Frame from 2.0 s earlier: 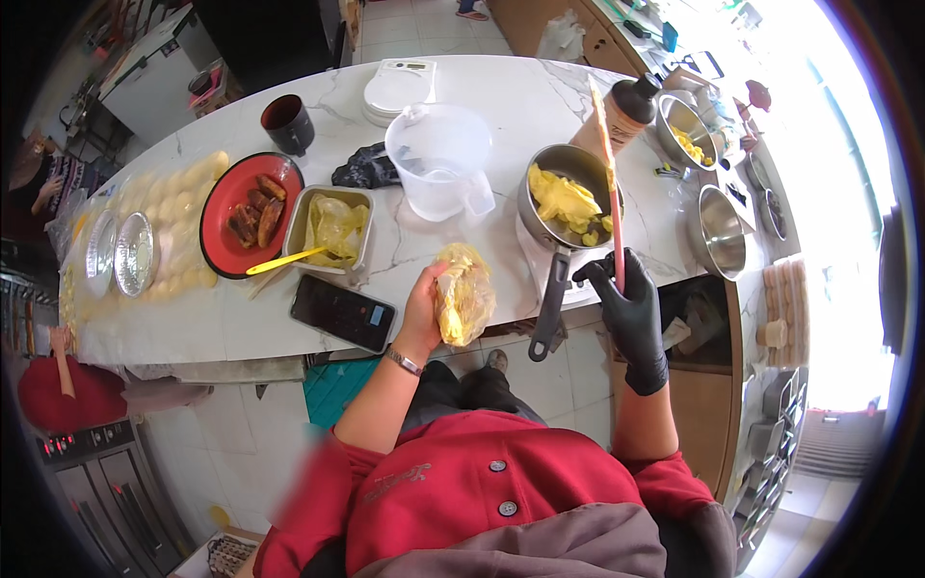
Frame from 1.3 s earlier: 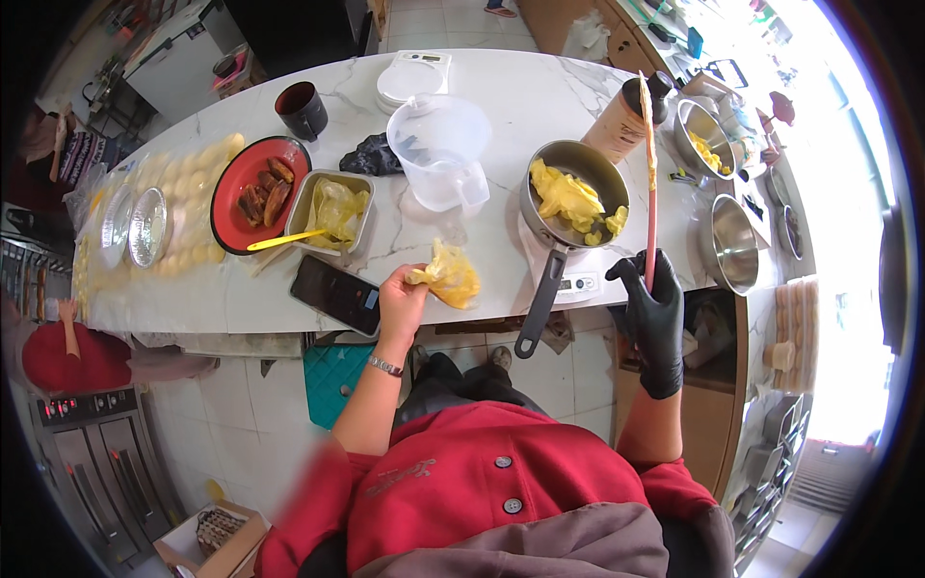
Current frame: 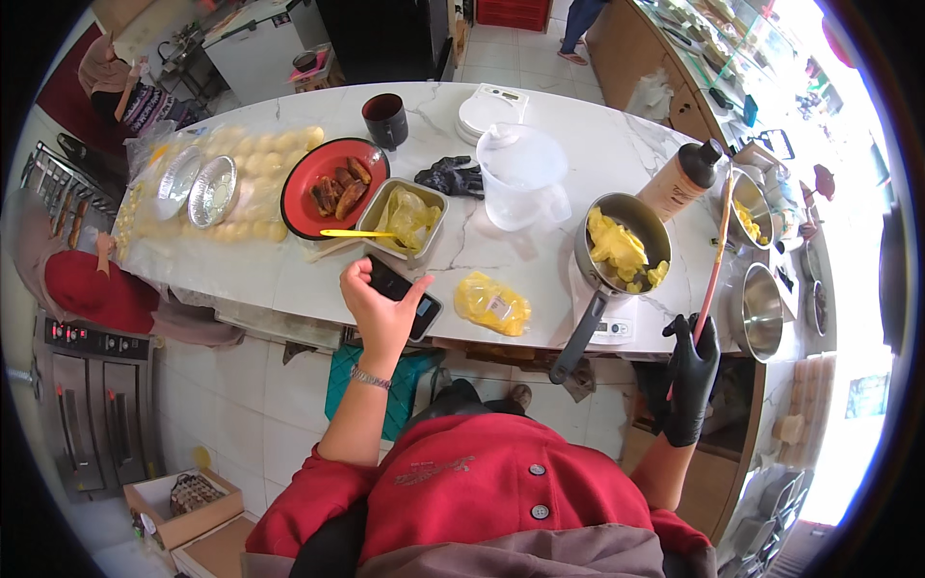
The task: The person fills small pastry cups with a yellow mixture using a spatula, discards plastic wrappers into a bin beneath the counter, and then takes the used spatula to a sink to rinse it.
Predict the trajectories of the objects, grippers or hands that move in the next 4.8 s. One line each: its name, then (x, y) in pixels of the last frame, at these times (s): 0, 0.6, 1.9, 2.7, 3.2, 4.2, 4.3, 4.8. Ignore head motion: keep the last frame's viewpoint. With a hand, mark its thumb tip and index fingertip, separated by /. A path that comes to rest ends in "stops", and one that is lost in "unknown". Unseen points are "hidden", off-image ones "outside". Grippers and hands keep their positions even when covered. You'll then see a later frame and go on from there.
pink silicone spatula: (715, 267) (714, 259) (693, 252) (704, 266) (692, 264) (490, 251) (490, 246) (477, 233)
yellow plastic fork: (356, 234) (369, 212) (299, 186) (300, 204) (309, 200) stops
left hand: (425, 278)/(367, 259) (380, 208)/(367, 202) (276, 188)/(278, 186) (289, 240)/(297, 237) (385, 243)/(370, 229) (419, 154)/(413, 156) (415, 156)/(409, 157) (408, 178)/(413, 172)
right hand: (680, 322)/(679, 329) (680, 314)/(681, 318) (659, 314)/(659, 321) (669, 320)/(670, 328) (660, 322)/(666, 335) (545, 292)/(534, 263) (535, 282)/(527, 254) (509, 255)/(501, 242)

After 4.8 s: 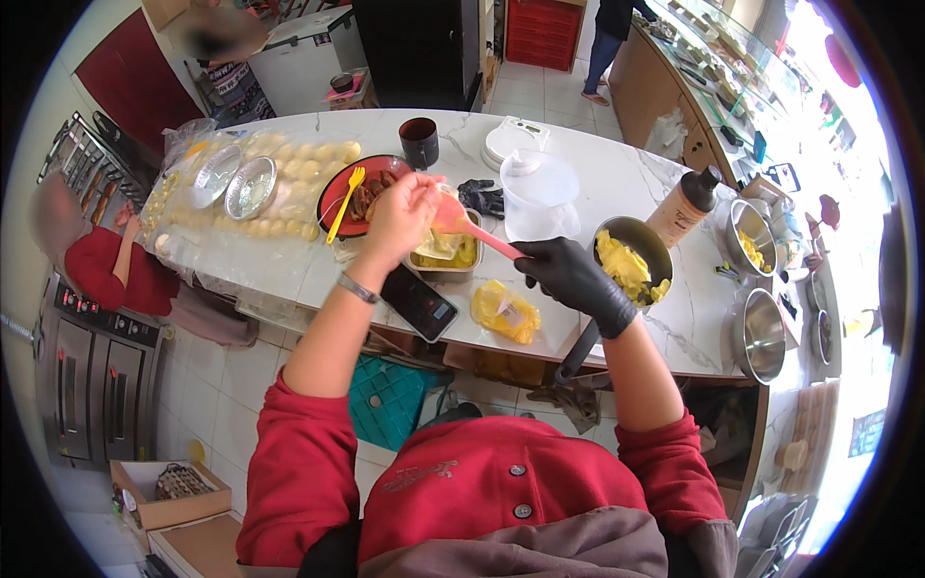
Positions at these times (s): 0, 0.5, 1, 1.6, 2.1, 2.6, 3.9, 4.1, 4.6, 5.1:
pink silicone spatula: (494, 243) (495, 234) (486, 253) (483, 233) (473, 245) (478, 242) (479, 231) (479, 236) (476, 242) (488, 244)
clear butter-smeared plastic wrapper: (438, 231) (445, 202) (434, 224) (424, 202) (445, 213) (442, 214) (462, 200) (465, 204) (451, 193) (399, 151)
left hand: (438, 189)/(442, 186) (469, 258)/(470, 251) (403, 189)/(402, 182) (387, 170)/(394, 169) (434, 170)/(436, 168) (428, 181)/(432, 177) (459, 165)/(461, 160) (468, 171)/(471, 162) (458, 149)/(457, 142) (372, 102)/(381, 102)
right hand: (522, 262)/(515, 253) (516, 256)/(508, 247) (500, 269)/(493, 253) (509, 259)/(501, 245) (492, 259)/(484, 253) (501, 257)/(495, 250) (490, 233)/(506, 244) (492, 242)/(502, 247) (492, 255)/(506, 263) (511, 262)/(519, 264)

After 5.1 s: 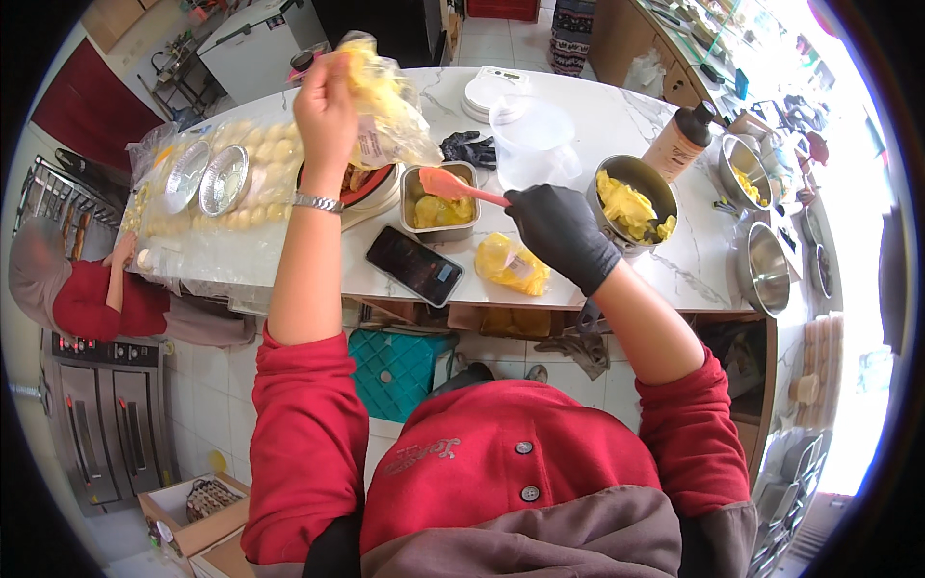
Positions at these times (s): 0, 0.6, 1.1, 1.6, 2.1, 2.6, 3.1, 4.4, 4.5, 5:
pink silicone spatula: (487, 197) (570, 237) (795, 443) (738, 549) (718, 561) (735, 545) (788, 415) (609, 232) (587, 222) (498, 121)
clear butter-smeared plastic wrapper: (382, 108) (366, 149) (732, 368) (709, 379) (687, 351) (691, 365) hidden hidden hidden hidden
yellow butter-coated plastic wrapper: (441, 211) (441, 211) hidden hidden hidden hidden hidden (443, 215) (434, 207) (473, 179)
square metal container: (439, 202) (439, 202) (439, 202) (439, 202) (439, 202) (439, 202) (439, 202) (439, 202) (422, 208) (467, 196)
left hand: (345, 61)/(353, 61) (281, 119)/(305, 98) (708, 307)/(709, 301) (697, 359)/(692, 358) (678, 364)/(676, 354) (663, 403)/(665, 396) (726, 399)/(720, 387) (439, 194)/(432, 187) (435, 194)/(428, 190) (474, 170)/(468, 170)
right hand: (514, 212)/(522, 215) (616, 298)/(610, 254) (775, 476)/(790, 469) (716, 561)/(726, 559) (697, 571)/(706, 570) (717, 554)/(726, 553) (775, 442)/(786, 434) (655, 270)/(652, 242) (635, 263)/(629, 233) (522, 170)/(531, 158)

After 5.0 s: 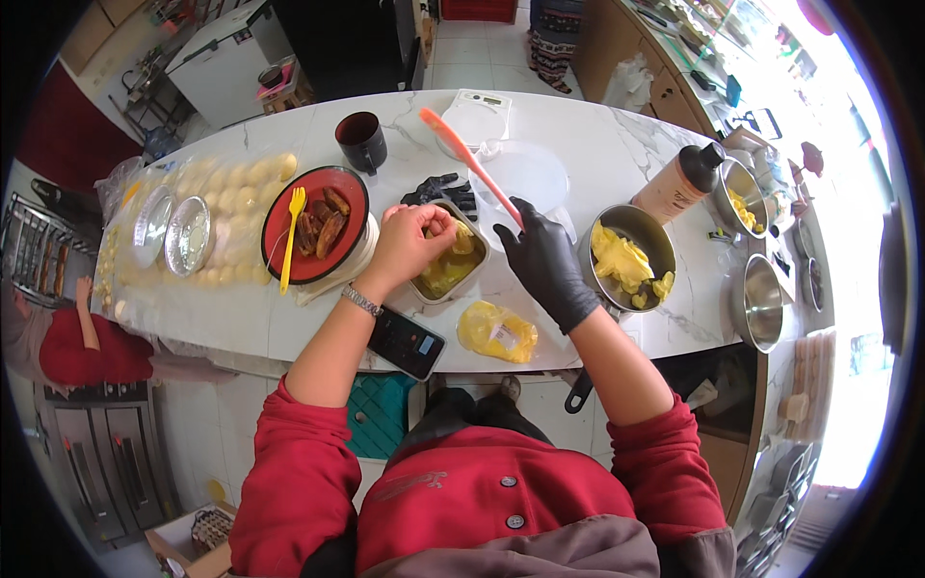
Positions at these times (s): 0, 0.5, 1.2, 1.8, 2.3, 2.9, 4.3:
pink silicone spatula: (478, 171) (513, 130) (441, 147) (448, 136) (470, 248) (476, 260) (491, 275)
yellow butter-coated plastic wrapper: (451, 253) (453, 236) (433, 221) (436, 213) (415, 200) (407, 200) (443, 223)
clear plastic measuring jug: (520, 188) (541, 166) (552, 162) stops
left hand: (452, 228)/(445, 227) (454, 208)/(454, 208) (418, 188)/(421, 188) (412, 187)/(422, 187) (370, 178)/(386, 177) (353, 194)/(370, 191) (421, 230)/(430, 215)
right hand: (506, 230)/(516, 212) (528, 181)/(544, 163) (461, 209)/(471, 202) (461, 191)/(467, 187) (536, 282)/(531, 268) (518, 292)/(511, 269) (506, 296)/(496, 293)

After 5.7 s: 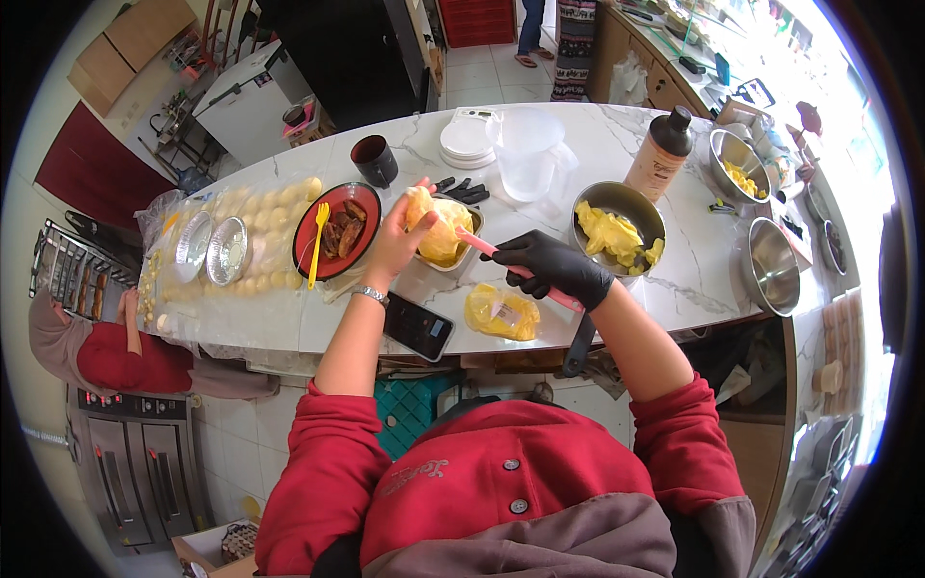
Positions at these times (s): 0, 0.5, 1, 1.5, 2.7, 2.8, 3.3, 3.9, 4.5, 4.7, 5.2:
pink silicone spatula: (488, 250) (471, 254) (481, 247) (460, 256) (463, 249) (461, 248) (468, 247) (476, 249) (494, 237) (502, 234) (478, 257)
yellow butter-coated plastic wrapper: (441, 225) (438, 228) (442, 218) (440, 208) (457, 210) (453, 205) (441, 193) (452, 189) (435, 187) (450, 189) (439, 197)
left hand: (431, 205)/(431, 188) (420, 194)/(432, 202) (424, 197)/(426, 176) (421, 184)/(429, 194) (444, 193)/(444, 191) (437, 187)/(439, 185) (428, 171)/(426, 165) (435, 163)/(432, 162) (420, 159)/(418, 162) (448, 176)/(433, 174) (425, 160)/(422, 159)
right hand: (502, 261)/(494, 270) (478, 265)/(482, 280) (488, 255)/(485, 262) (461, 263)/(465, 262) (459, 250)/(474, 270) (454, 249)/(476, 272) (486, 260)/(494, 274) (488, 260)/(488, 266) (513, 249)/(503, 258) (521, 243)/(506, 254) (495, 263)/(490, 267)

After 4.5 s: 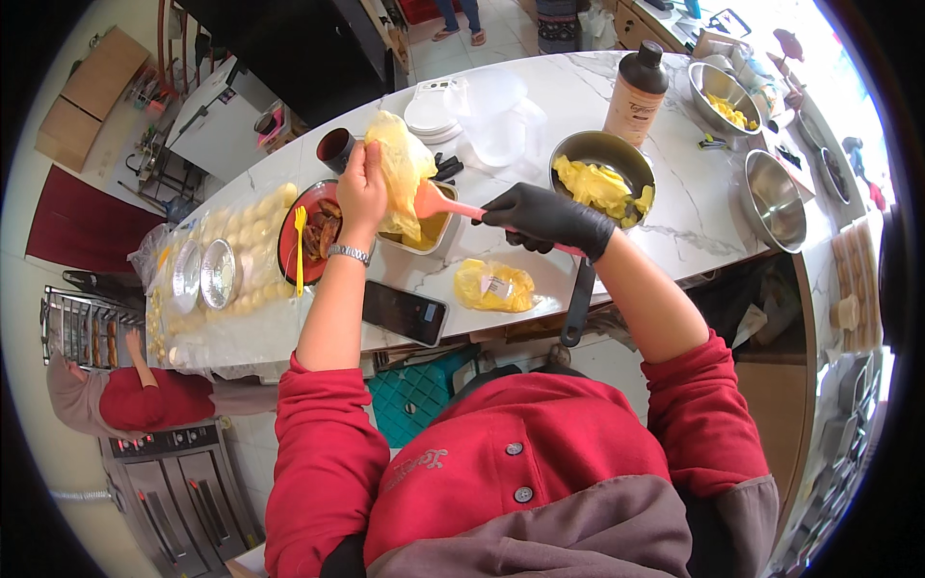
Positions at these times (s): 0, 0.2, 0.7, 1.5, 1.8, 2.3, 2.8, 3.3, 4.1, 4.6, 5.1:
pink silicone spatula: (470, 211) (475, 207) (457, 234) (459, 185) (464, 191) (459, 180) (464, 182) (462, 184) (454, 182) (460, 183) (463, 185)
yellow butter-coated plastic wrapper: (400, 171) (417, 169) (407, 179) (401, 193) (391, 178) (395, 189) (399, 191) (396, 192) (390, 195) (387, 190) (377, 185)
left hand: (379, 145)/(380, 148) (410, 157)/(397, 158) (384, 146)/(383, 144) (396, 159)/(408, 173) (378, 152)/(394, 164) (394, 165)/(401, 171) (405, 164)/(407, 181) (399, 162)/(410, 173) (400, 173)/(404, 178) (392, 159)/(401, 170) (375, 158)/(390, 163)
right hand: (490, 221)/(483, 230) (496, 214)/(483, 227) (475, 238)/(472, 242) (499, 193)/(472, 184) (501, 195)/(486, 190) (502, 187)/(489, 181) (506, 188)/(493, 185) (500, 184)/(488, 183) stops

